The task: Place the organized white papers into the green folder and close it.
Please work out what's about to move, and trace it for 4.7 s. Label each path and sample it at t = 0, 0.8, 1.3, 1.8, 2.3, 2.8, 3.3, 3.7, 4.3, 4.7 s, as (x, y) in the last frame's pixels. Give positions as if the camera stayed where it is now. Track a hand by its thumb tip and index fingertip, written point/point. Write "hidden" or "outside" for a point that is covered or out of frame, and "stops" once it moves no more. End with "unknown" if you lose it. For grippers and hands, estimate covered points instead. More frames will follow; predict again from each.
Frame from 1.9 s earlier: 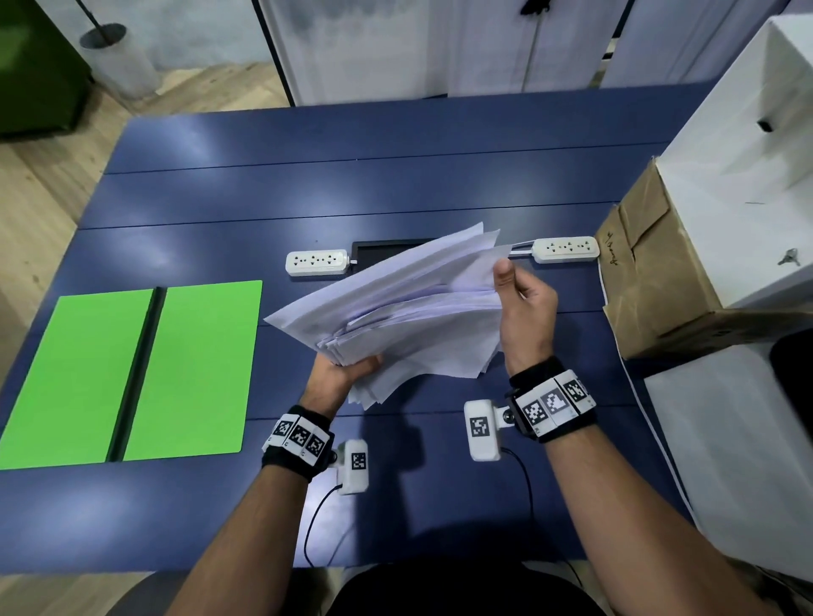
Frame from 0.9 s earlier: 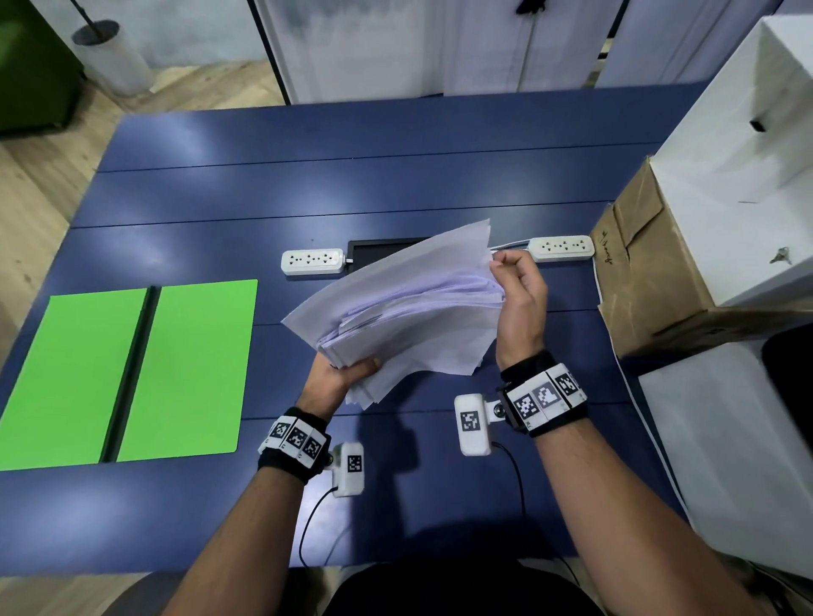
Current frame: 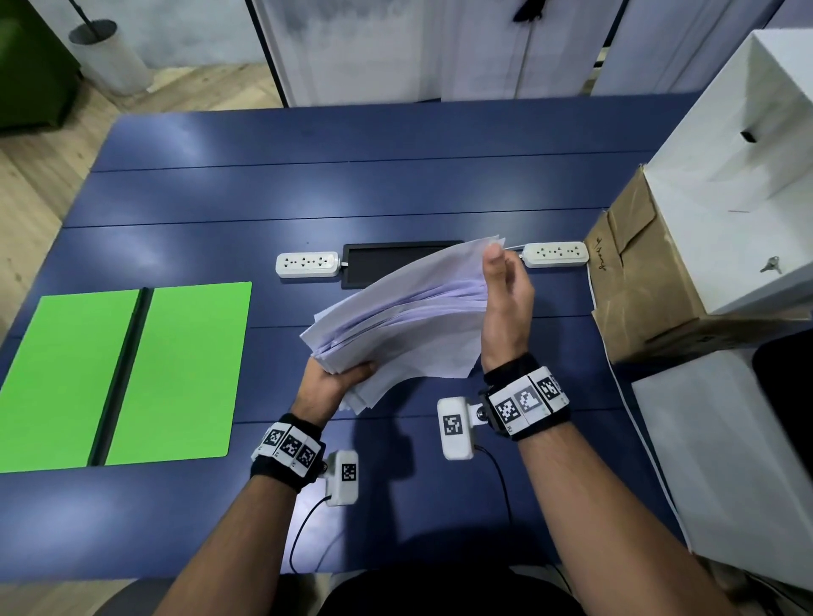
left hand: (374, 369)/(367, 336) (375, 373)/(368, 342) (364, 359)/(365, 347) (364, 356)/(365, 346) (366, 359)/(365, 343) (365, 355)/(366, 348) (362, 359)/(363, 351) (361, 354)/(363, 342) (361, 353)/(359, 330) (363, 359)/(360, 341)
right hand: (494, 243)/(487, 274) (477, 251)/(478, 254) (521, 269)/(491, 260) (477, 324)/(465, 313) (467, 321)/(455, 311) (490, 351)/(479, 321) (444, 351)/(462, 303) (457, 392)/(478, 324) (444, 324)/(463, 290) (443, 330)/(458, 290)

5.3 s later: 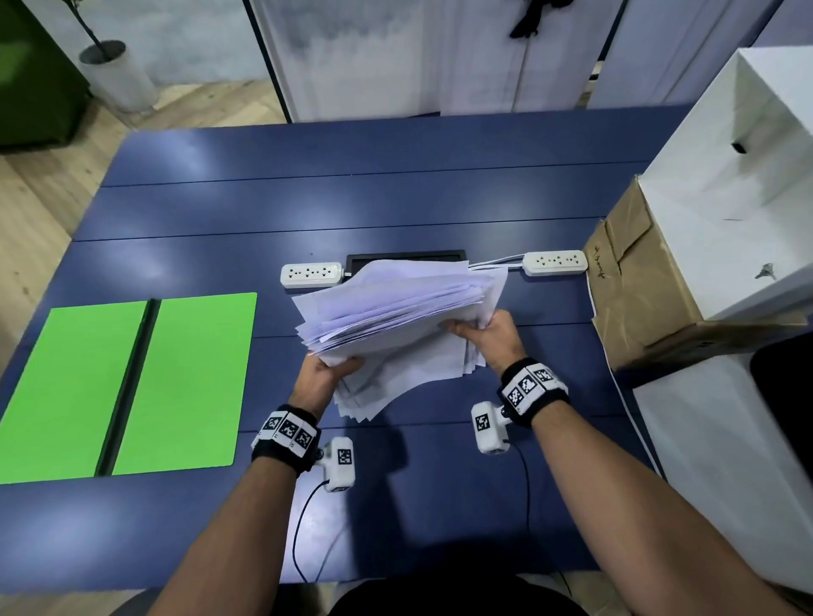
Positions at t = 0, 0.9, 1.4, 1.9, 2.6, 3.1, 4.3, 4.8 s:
stack of white papers: (404, 330) (413, 345) (412, 346) (415, 350) (413, 346) (415, 348) (418, 341) (439, 338)
left hand: (361, 363)/(363, 344) (381, 369)/(376, 345) (347, 306)/(361, 323) (333, 296)/(330, 340) (339, 310)/(358, 325) (338, 316)/(357, 337) (383, 352)/(372, 336) (412, 312)/(420, 297)
right hand: (444, 329)/(447, 332) (453, 361)/(462, 332) (455, 350)/(466, 325) (457, 340)/(460, 328) (467, 319)/(476, 303) (490, 298)/(486, 297) (455, 341)/(465, 329) (458, 338)/(464, 328)

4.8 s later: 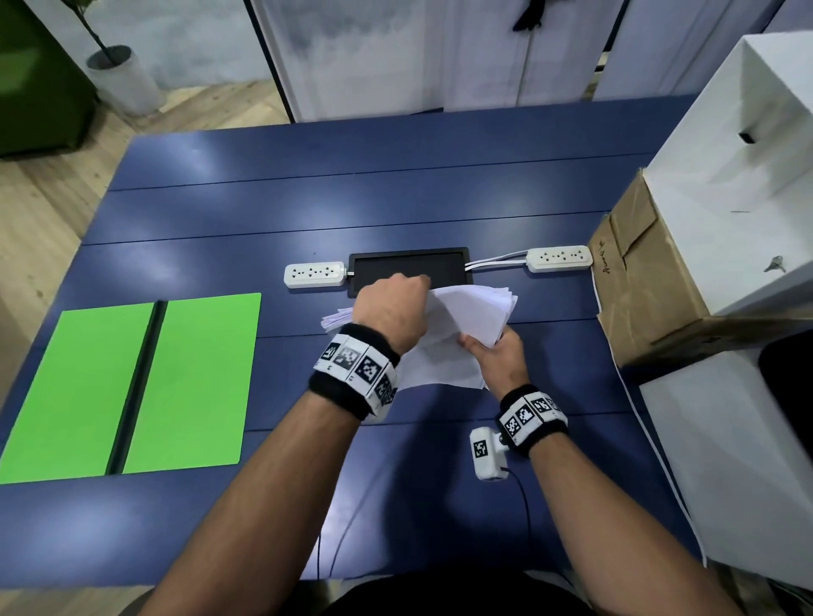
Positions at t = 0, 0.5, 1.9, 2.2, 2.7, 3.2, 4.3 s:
stack of white papers: (440, 337) (418, 317) (422, 333) (424, 335) (433, 345) (432, 352) (422, 336)
left hand: (411, 311)/(419, 295) (355, 317)/(346, 312) (351, 362)/(339, 340) (354, 361)/(350, 352) (360, 384)/(357, 363) (356, 367)/(354, 355) (361, 366)/(350, 352)
right hand: (458, 336)/(466, 326) (481, 350)/(510, 326) (479, 350)/(495, 321) (481, 345)/(484, 331) (478, 371)/(484, 346) (483, 344)/(494, 324) (501, 299)/(498, 317)

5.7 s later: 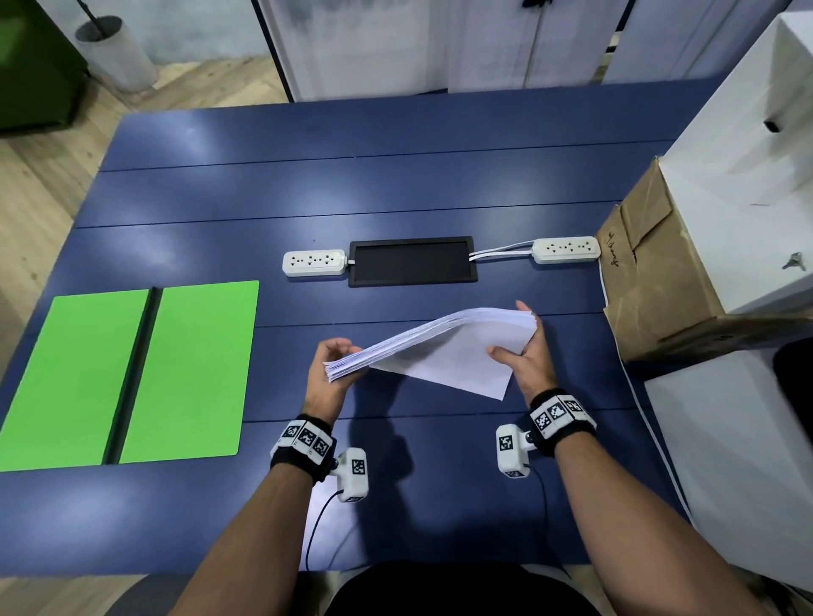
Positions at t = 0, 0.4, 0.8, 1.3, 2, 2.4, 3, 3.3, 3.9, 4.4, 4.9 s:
stack of white papers: (436, 351) (421, 350) (426, 343) (427, 343) (431, 341) (430, 341) (430, 342) (426, 351) (448, 349) (437, 318) (419, 330)
left hand: (364, 372)/(349, 350) (355, 365)/(349, 350) (355, 349)/(349, 346) (341, 337)/(344, 347) (344, 337)/(349, 346) (353, 335)/(350, 345) (362, 358)/(355, 356) (363, 389)/(358, 375) (424, 336)/(433, 328) (391, 333)/(389, 317) (392, 357)/(388, 344)
right hand: (488, 354)/(508, 313) (490, 352)/(499, 335) (490, 348)/(497, 329) (492, 345)/(509, 315) (523, 307)/(518, 333) (518, 309)/(511, 307) (500, 350)/(509, 335) (496, 359)/(502, 350) (498, 357)/(503, 345) (471, 329)/(480, 306) (456, 349)/(464, 327)

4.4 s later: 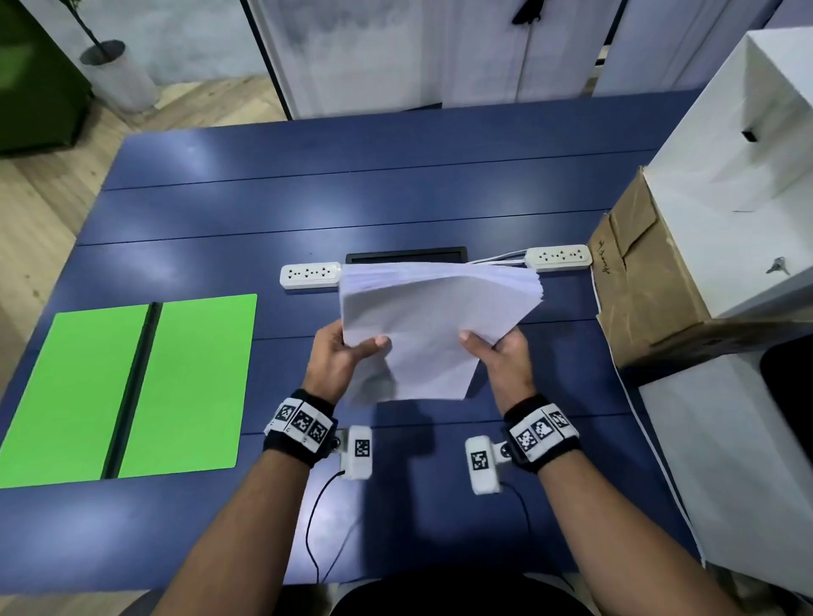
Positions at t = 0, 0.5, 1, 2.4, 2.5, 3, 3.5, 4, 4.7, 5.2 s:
stack of white papers: (429, 328) (413, 339) (410, 338) (389, 402) (394, 402) (447, 409) (473, 421) (424, 415) (426, 421) (432, 419)
green folder: (133, 390) (133, 390) (133, 390) (133, 390) (133, 390) (202, 409) (300, 416) (361, 431) (365, 431) (368, 430)
left hand: (384, 343)/(382, 327) (387, 366)/(382, 354) (392, 366)/(389, 356) (329, 393)/(331, 398) (283, 392)/(276, 399) (299, 456)/(308, 431) (285, 442)/(288, 409) (347, 471)/(341, 430) (303, 482)/(268, 458) (259, 489)/(244, 484)
right hand: (463, 338)/(471, 315) (449, 358)/(457, 336) (452, 350)/(455, 331) (422, 397)/(419, 379) (428, 398)/(426, 379) (477, 408)/(475, 391) (504, 421)/(502, 401) (455, 416)/(454, 400) (470, 415)/(489, 407) (492, 427)/(492, 419)

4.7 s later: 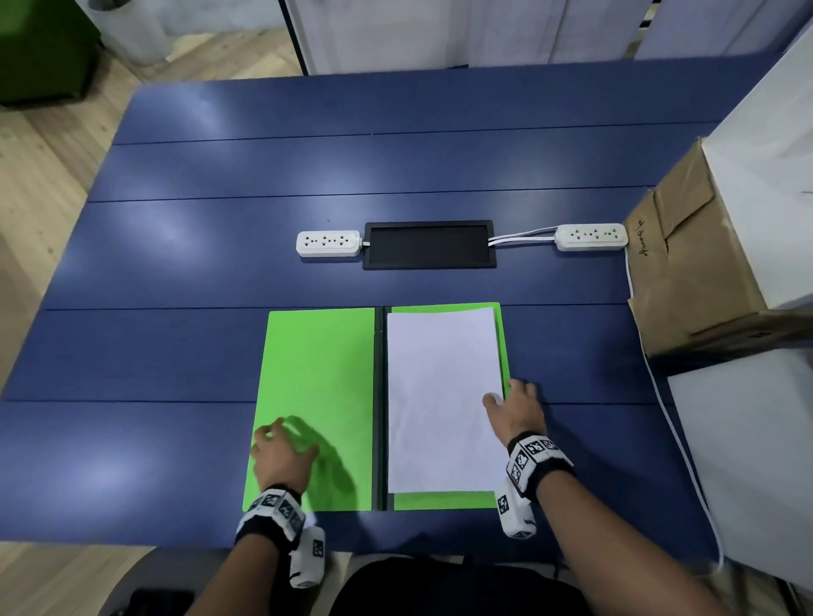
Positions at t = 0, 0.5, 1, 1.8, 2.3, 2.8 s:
green folder: (380, 406) (384, 406) (457, 400) (423, 397) (245, 366) (221, 362)
left hand: (316, 453)/(281, 428) (273, 459)/(258, 453) (465, 438)/(463, 431) (393, 425)/(357, 417) (209, 402)/(174, 388) (269, 401)/(272, 376)
right hand: (490, 396)/(508, 389) (512, 410)/(511, 401) (525, 387)/(515, 397) (486, 414)/(486, 401) (479, 404)/(477, 394) (476, 409)/(473, 399)

